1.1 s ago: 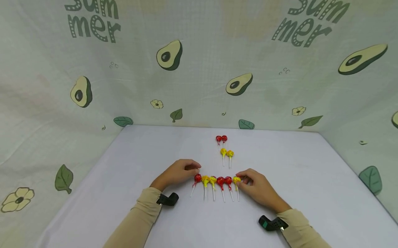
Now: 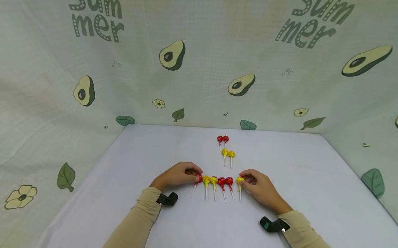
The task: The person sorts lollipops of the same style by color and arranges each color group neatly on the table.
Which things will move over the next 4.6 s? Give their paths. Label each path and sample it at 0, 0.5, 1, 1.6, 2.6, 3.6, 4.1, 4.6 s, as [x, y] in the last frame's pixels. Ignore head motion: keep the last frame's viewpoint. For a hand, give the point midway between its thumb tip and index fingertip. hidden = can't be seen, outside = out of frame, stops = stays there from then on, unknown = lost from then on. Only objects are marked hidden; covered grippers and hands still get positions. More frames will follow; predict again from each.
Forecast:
yellow lollipop: [240, 182] [243, 179] [245, 168] [244, 157] [245, 154] [239, 155] stops
right hand: [242, 182] [244, 178] [247, 167] [247, 154] [247, 152] [242, 153] stops

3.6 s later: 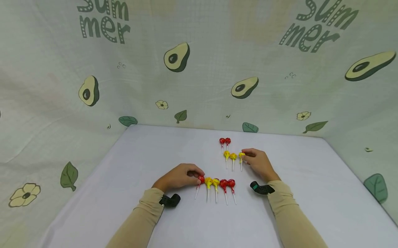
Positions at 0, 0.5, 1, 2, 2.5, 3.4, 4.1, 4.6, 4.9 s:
red lollipop: [201, 181] [200, 181] [201, 181] [201, 181] [201, 181] [201, 180] [200, 171] [203, 160] [206, 152]
left hand: [202, 181] [203, 181] [203, 181] [203, 180] [203, 180] [203, 180] [201, 170] [205, 159] [208, 151]
right hand: [244, 155] [243, 155] [244, 155] [244, 156] [244, 156] [251, 157] [235, 180] [233, 185] [233, 185]

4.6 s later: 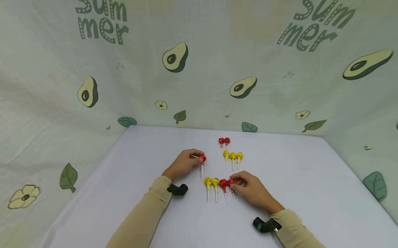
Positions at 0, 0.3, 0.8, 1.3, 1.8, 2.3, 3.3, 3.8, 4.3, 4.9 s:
red lollipop: [203, 160] [205, 152] [206, 147] [207, 141] [211, 141] [212, 143] [215, 143] stops
left hand: [204, 159] [207, 151] [207, 145] [208, 140] [212, 139] [214, 142] [218, 140] stops

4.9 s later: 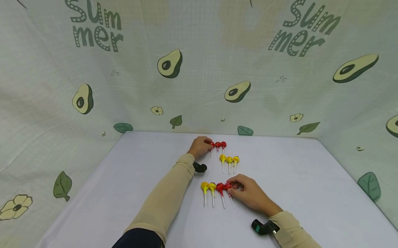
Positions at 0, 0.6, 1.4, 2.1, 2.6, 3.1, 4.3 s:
left hand: [214, 145] [211, 141] [206, 153] [205, 176] [204, 181] [205, 186] [205, 186]

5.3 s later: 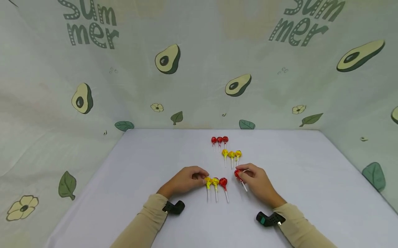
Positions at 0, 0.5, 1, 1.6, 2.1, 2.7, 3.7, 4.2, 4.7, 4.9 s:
red lollipop: [238, 175] [239, 172] [242, 153] [240, 140] [236, 138] [236, 139] [231, 141] stops
right hand: [239, 173] [241, 169] [245, 149] [243, 135] [240, 134] [240, 136] [234, 139] stops

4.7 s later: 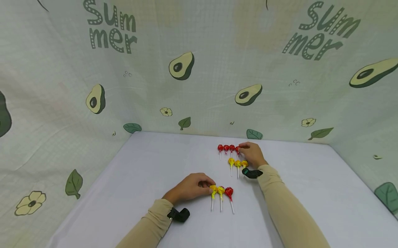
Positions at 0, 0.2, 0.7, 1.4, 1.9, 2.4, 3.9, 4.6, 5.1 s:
yellow lollipop: [213, 190] [214, 190] [213, 190] [214, 190] [213, 190] [213, 189] [213, 187] [212, 179] [214, 172]
left hand: [215, 192] [215, 192] [215, 192] [215, 192] [215, 191] [215, 190] [215, 187] [213, 180] [216, 172]
right hand: [241, 149] [241, 149] [242, 149] [242, 149] [246, 149] [249, 154] [232, 192] stops

